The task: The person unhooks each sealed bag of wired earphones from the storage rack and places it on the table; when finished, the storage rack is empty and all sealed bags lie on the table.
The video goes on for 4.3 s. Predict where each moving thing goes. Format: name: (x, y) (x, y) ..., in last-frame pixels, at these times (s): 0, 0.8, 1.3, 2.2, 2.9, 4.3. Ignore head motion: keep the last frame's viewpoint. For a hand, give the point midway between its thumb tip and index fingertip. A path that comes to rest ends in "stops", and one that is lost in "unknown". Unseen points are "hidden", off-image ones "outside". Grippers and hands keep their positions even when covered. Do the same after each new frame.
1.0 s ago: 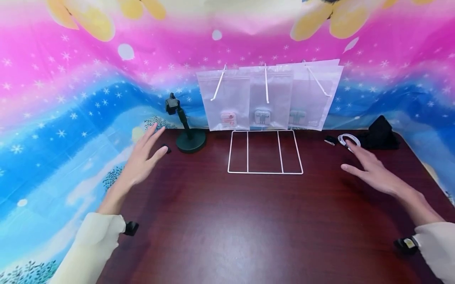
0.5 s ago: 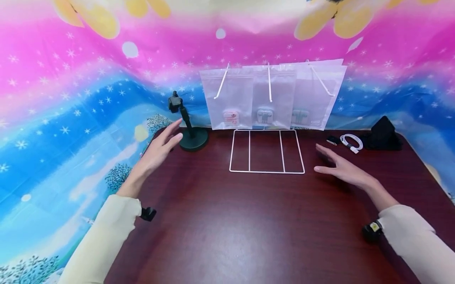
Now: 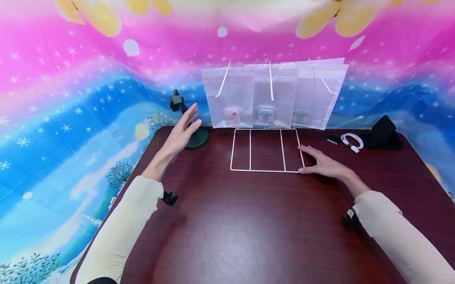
sealed bag of pink earphones: (230, 98) (230, 98) (230, 97) (226, 102) (223, 110) (209, 137)
left hand: (195, 112) (201, 82) (200, 68) (202, 79) (197, 84) (176, 106)

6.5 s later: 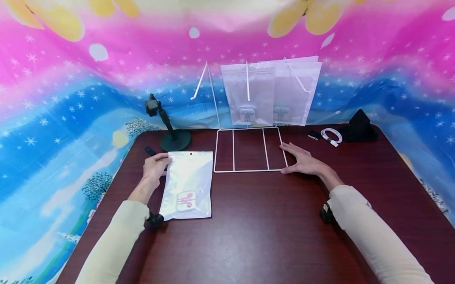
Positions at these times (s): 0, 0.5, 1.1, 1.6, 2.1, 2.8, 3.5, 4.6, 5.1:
sealed bag of blue earphones: (249, 95) (249, 95) (249, 95) (249, 95) (249, 95) (249, 95) (250, 99) (249, 123) (248, 133)
left hand: (167, 156) (164, 152) (175, 129) (198, 104) (208, 87) (218, 77) (225, 85) (221, 104) (218, 110)

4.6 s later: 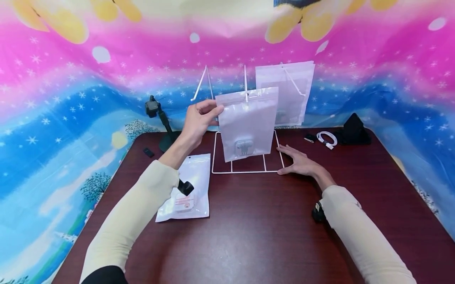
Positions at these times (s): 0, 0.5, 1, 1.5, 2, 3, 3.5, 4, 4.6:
sealed bag of blue earphones: (247, 125) (246, 134) (230, 142) (181, 152) (134, 160) (121, 182) (132, 190) (139, 190) (138, 189)
left hand: (220, 105) (217, 112) (197, 119) (147, 138) (98, 141) (92, 151) (109, 159) (117, 164) (118, 163)

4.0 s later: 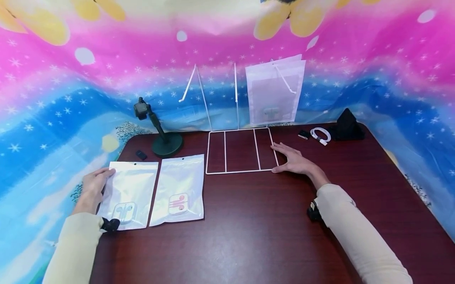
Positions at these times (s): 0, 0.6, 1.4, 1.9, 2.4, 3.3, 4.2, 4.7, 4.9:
sealed bag of green earphones: (274, 94) (274, 94) (274, 94) (274, 94) (274, 94) (274, 94) (273, 95) (278, 103) (281, 110)
left hand: (108, 168) (109, 166) (173, 148) (201, 153) (204, 159) stops
right hand: (268, 157) (268, 157) (268, 157) (268, 158) (268, 158) (272, 152) (294, 79) (295, 78) (302, 79)

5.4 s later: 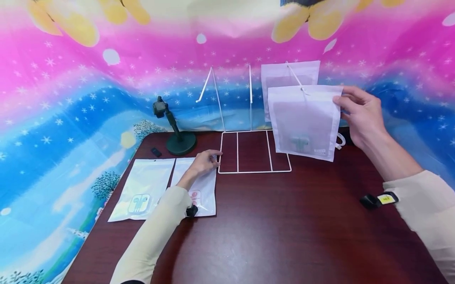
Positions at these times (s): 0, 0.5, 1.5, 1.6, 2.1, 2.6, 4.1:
sealed bag of green earphones: (304, 123) (311, 132) (337, 176) (335, 178) (327, 181) stops
right hand: (329, 92) (344, 101) (351, 141) (348, 143) (338, 152) (342, 149) (337, 94)

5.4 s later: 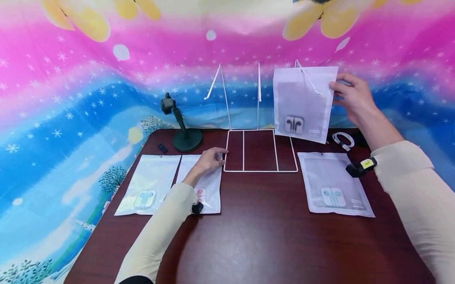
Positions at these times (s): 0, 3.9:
sealed bag of black earphones: (303, 104) (391, 186)

